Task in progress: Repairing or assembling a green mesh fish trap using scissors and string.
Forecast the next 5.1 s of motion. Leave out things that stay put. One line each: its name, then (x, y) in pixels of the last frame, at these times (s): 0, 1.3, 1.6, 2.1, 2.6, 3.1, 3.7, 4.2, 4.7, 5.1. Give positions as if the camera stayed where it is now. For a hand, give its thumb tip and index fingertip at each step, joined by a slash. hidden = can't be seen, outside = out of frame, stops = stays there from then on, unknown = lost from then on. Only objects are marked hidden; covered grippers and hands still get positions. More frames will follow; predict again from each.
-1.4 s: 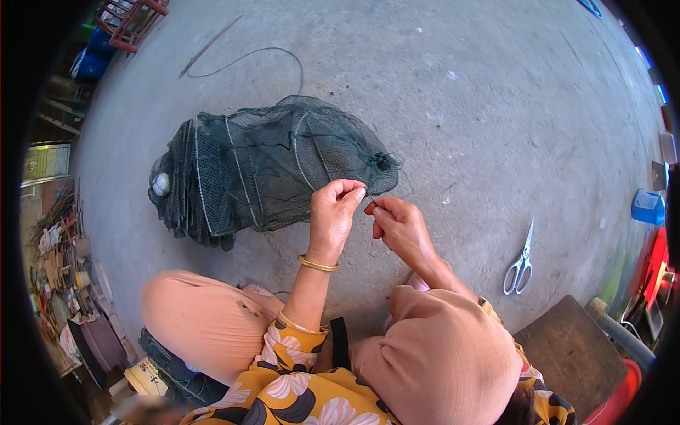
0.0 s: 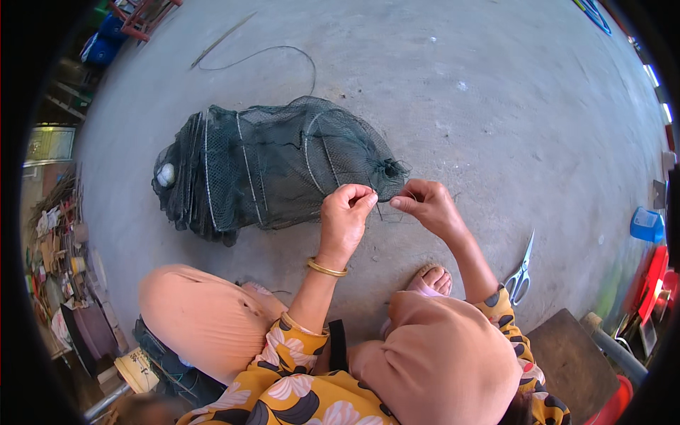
needle with thin green string: (380, 207) hidden (390, 207) (403, 181) (390, 194) (380, 203) (372, 203) (378, 211) (380, 210) (390, 193)
left hand: (374, 196)/(372, 195) (379, 199)/(379, 198) (379, 202)/(380, 198) (387, 206)/(382, 204) (371, 200)/(368, 194) (369, 198)/(367, 191) (370, 194)/(368, 191) (372, 195)/(371, 195) (378, 200)/(376, 197) (381, 205)/(380, 201)
right hand: (399, 199)/(409, 196) (545, 265)/(543, 266) (397, 216)/(400, 215) (395, 181)/(394, 205) (464, 165)/(455, 171) (383, 212)/(375, 221) (375, 210)/(369, 216) (410, 195)/(413, 189) (399, 194)/(394, 197) (394, 194)/(391, 193)

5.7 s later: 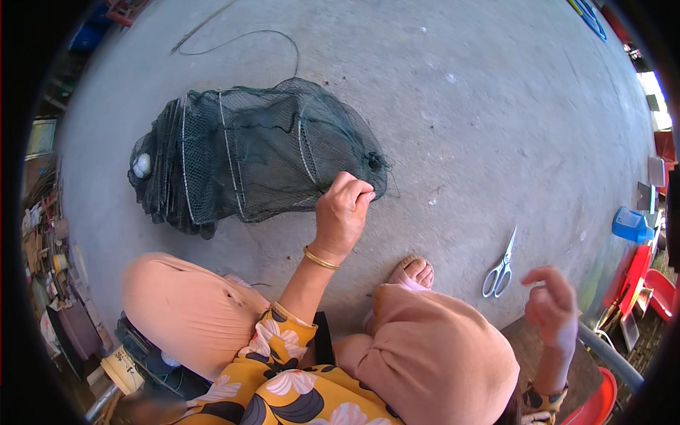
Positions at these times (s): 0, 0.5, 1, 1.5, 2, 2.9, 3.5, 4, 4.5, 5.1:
green mesh fish trap: (257, 154) (274, 152) (262, 151) (236, 156) (229, 160) (267, 155) (266, 155) (267, 153) (266, 150) (241, 151)
needle with thin green string: hidden hidden hidden hidden hidden (376, 207) (369, 200) (375, 208) (376, 201) (438, 199)
left hand: (369, 193)/(367, 191) (378, 203)/(380, 199) (374, 206)/(375, 200) (376, 208)/(375, 207) (367, 198)/(362, 196) (369, 196)/(370, 192) (372, 190)/(370, 189) (372, 193)/(369, 190) (375, 192)/(371, 191) (380, 193)/(377, 190)
right hand: (537, 290)/(532, 284) (531, 307)/(528, 313) (389, 210)/(377, 217) (394, 211)/(387, 219) (414, 185)/(406, 186) (381, 219)/(370, 223) (375, 209)/(368, 205) (395, 201)/(391, 201) (409, 179)/(410, 164) (544, 190)/(540, 179)

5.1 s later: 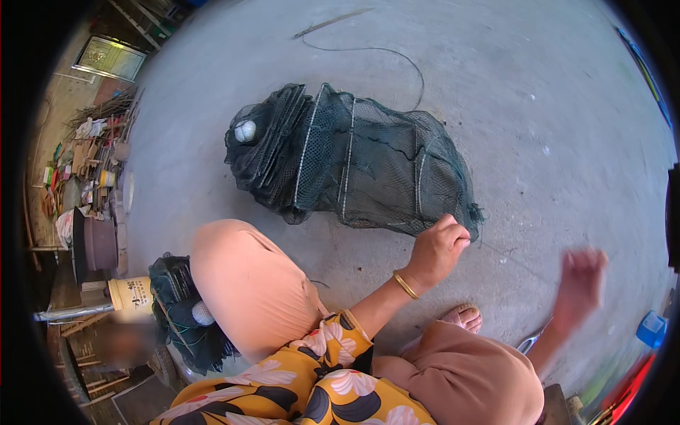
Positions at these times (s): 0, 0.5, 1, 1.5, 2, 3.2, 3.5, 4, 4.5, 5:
green mesh fish trap: (351, 159) (345, 162) (342, 161) (359, 161) (363, 163) (368, 163) (366, 171) (366, 164) (383, 151) (423, 163)
left hand: (464, 241)/(462, 238) (465, 247)/(463, 245) (461, 248)/(462, 246) (474, 256)/(474, 251) (483, 271)/(485, 266) (346, 160)/(356, 155) (343, 159)/(367, 161) (335, 159)/(355, 155) (353, 163)/(381, 157) (372, 161)/(404, 156)
right hand: (597, 273)/(596, 263) (546, 357)/(553, 351) (465, 267)/(457, 261) (525, 255)/(506, 277) (516, 222)/(508, 239) (527, 225)/(524, 236) (528, 227)/(525, 236) (537, 228)/(535, 236) (569, 213)/(568, 218) (559, 207)/(557, 216)

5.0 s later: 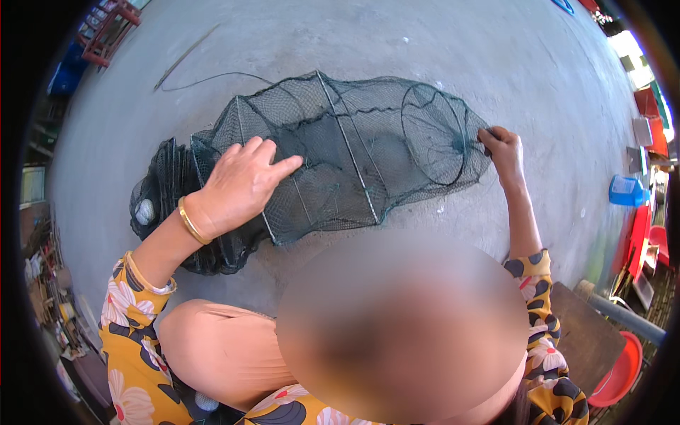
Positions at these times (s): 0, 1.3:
green mesh fish trap: (317, 157) (378, 164)
left hand: (269, 179)/(297, 160) (464, 177)/(468, 186)
right hand: (480, 131)/(481, 140) (476, 292)/(469, 284)

